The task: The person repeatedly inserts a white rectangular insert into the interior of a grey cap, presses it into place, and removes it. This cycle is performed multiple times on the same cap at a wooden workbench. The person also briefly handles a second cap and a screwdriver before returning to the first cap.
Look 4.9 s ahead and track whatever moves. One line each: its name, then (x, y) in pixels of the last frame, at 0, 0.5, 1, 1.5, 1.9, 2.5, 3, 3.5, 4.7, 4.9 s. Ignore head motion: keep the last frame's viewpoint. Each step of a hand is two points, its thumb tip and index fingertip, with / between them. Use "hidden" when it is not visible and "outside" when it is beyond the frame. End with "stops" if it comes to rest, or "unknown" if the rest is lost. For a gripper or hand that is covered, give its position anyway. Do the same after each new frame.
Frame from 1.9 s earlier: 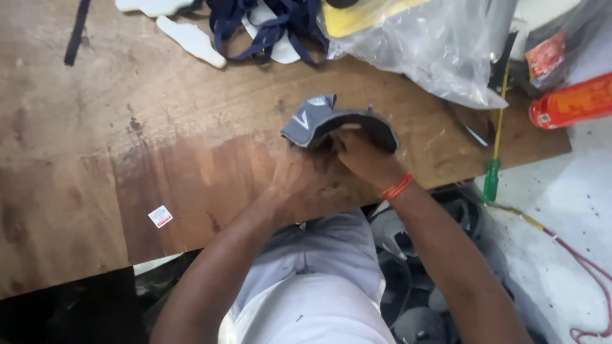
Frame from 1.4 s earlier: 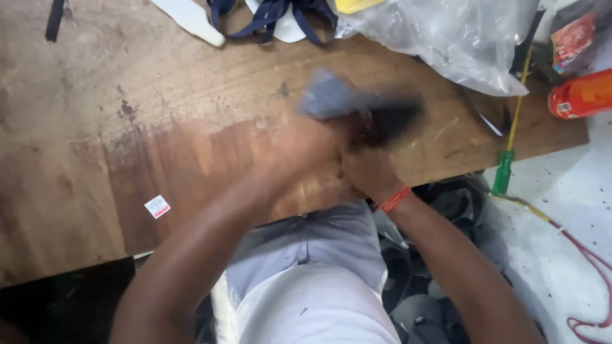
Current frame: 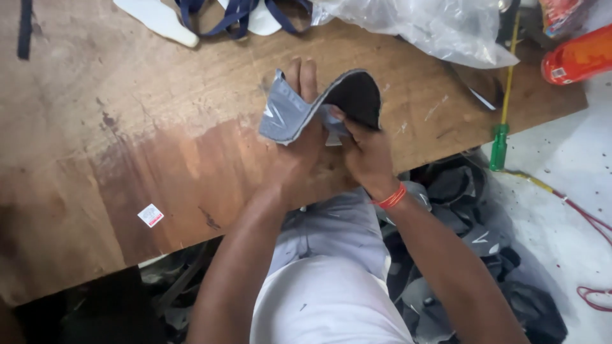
grey fabric shoe upper (cap-like) with white logo: (320, 105) (320, 105) (317, 94) (316, 136) (327, 119) (326, 110) (341, 103) (271, 100) (289, 115) (281, 115)
left hand: (328, 106)/(308, 64) (307, 141)/(318, 108) (317, 122)/(317, 107) (300, 152)/(313, 123) (326, 180)/(323, 160) (311, 164)/(311, 154) (311, 154)/(313, 141) (283, 119)/(291, 103) (297, 109)/(301, 90) (294, 111)/(299, 93)
right hand: (344, 134)/(333, 108) (336, 139)/(324, 114) (333, 141)/(322, 121) (337, 146)/(317, 122) (344, 137)/(331, 109) (341, 134)/(336, 125) (305, 147)/(302, 121) (305, 116)/(309, 110) (329, 137)/(319, 121) (327, 137)/(315, 119)

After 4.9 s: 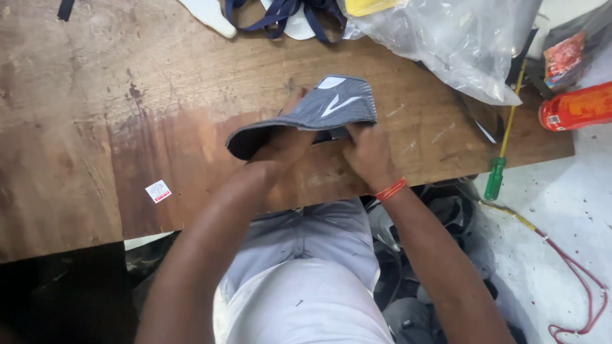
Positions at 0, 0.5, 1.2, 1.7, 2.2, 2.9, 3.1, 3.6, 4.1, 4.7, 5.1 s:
grey fabric shoe upper (cap-like) with white logo: (308, 113) (311, 101) (313, 127) (309, 129) (325, 127) (316, 114) (329, 111) (376, 109) stops
left hand: (321, 110)/(328, 94) (328, 107)/(328, 89) (315, 146)/(321, 124) (299, 139)/(302, 116) (312, 164)/(318, 140) (336, 149)/(342, 125) (327, 140)/(332, 117) (332, 119)/(329, 101) (333, 130)/(336, 108) (327, 142)/(334, 122) (332, 152)/(332, 137)
right hand: (349, 140)/(340, 121) (339, 140)/(337, 126) (326, 158)/(331, 136) (327, 177)/(323, 145) (323, 139)/(318, 117) (367, 117)/(362, 104) (329, 199)/(323, 199) (345, 122)/(340, 111) (344, 130)/(353, 97) (354, 120)/(354, 98) (363, 121)/(361, 101)

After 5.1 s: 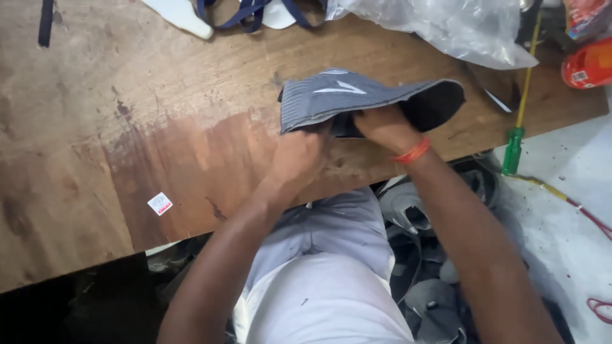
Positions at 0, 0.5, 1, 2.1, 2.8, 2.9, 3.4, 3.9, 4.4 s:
grey fabric shoe upper (cap-like) with white logo: (363, 101) (365, 110) (362, 118) (357, 105) hidden hidden hidden hidden hidden
left hand: (322, 146)/(322, 131) (321, 160)/(323, 142) (332, 172)/(339, 132) (352, 184)/(349, 168) (457, 243)/(504, 236) (417, 206)/(445, 195) (340, 165)/(337, 163) (330, 154)/(329, 154) (302, 90)/(308, 120)
right hand: (354, 111)/(349, 90) (354, 118)/(350, 98) (353, 138)/(344, 114) (327, 154)/(316, 127) (322, 175)/(317, 160) (330, 172)/(326, 150) (357, 131)/(368, 94) (356, 130)/(366, 94) (347, 129)/(334, 117)

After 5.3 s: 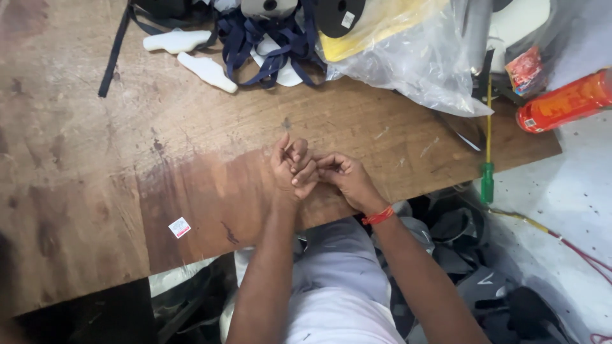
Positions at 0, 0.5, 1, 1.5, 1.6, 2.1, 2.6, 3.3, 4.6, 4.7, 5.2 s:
left hand: (284, 135)/(293, 159) (291, 136)/(300, 155) (296, 135)/(302, 144) (289, 132)/(296, 143) (291, 133)/(297, 143) (289, 136)/(296, 145) (293, 136)/(300, 145) (297, 136)/(302, 146) (304, 136)/(305, 139) (306, 132)/(305, 131) (275, 127)/(247, 106)
right hand: (321, 172)/(316, 166) (322, 168)/(316, 163) (308, 149)/(301, 143) (310, 147)/(302, 140) (309, 147)/(303, 141) (309, 150)/(307, 143) (312, 146)/(308, 146) (313, 147)/(308, 147) (314, 142)/(313, 141) (320, 134)/(321, 129) (337, 124)/(351, 106)

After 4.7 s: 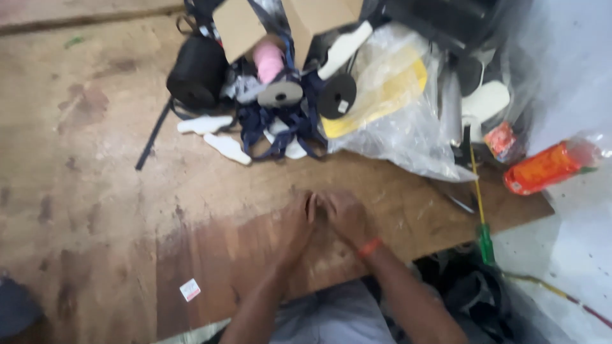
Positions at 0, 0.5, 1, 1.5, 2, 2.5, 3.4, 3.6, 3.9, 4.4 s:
left hand: (314, 198)/(313, 198) (287, 195)/(265, 178) (285, 200)/(263, 181) (300, 206)/(268, 178) (301, 205)/(265, 178) (301, 205)/(267, 178) (290, 203)/(263, 184) (288, 203)/(264, 186) (287, 203)/(262, 186) (279, 202)/(259, 185)
right hand: (325, 200)/(326, 196) (341, 192)/(352, 177) (343, 194)/(360, 169) (334, 201)/(364, 166) (336, 202)/(367, 164) (335, 201)/(359, 170) (339, 199)/(363, 169) (343, 193)/(369, 164) (343, 195)/(358, 173) (342, 194)/(356, 174)

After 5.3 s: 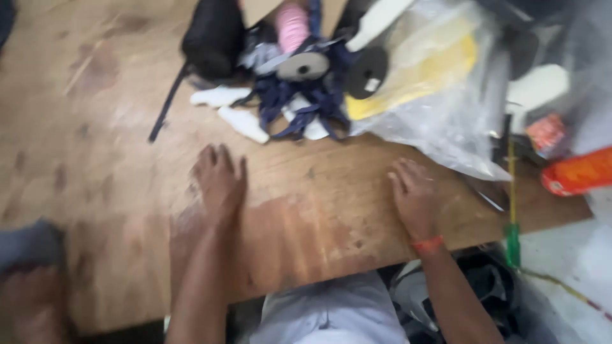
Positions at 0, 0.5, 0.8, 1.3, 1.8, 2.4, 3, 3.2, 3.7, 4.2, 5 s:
screwdriver with green handle and yellow shaft: (513, 213) (524, 198) (512, 214) (195, 152) outside (23, 52) (90, 207) (206, 196) (205, 113) stops
grey fabric shoe upper (cap-like) with white logo: hidden hidden hidden hidden outside (0, 19) (122, 109) (131, 132) (131, 132) (114, 115) (363, 277)
left hand: (243, 157)/(222, 144) (246, 155)/(228, 143) (305, 196)/(303, 182) (211, 149)/(201, 137) (23, 76)/outside (26, 83)/(21, 83) (121, 258)/(105, 232) (212, 235)/(194, 207) (235, 128)/(205, 100) (91, 151)/(86, 161) (313, 220)/(315, 209)
right hand: (395, 175)/(404, 161) (516, 209)/(526, 213) (486, 219)/(483, 219) (302, 195)/(303, 171) (253, 213)/(255, 171) (250, 209)/(251, 167) (264, 221)/(271, 190) (302, 241)/(303, 213) (356, 232)/(362, 207) (355, 231)/(362, 205) (399, 245)/(389, 220)

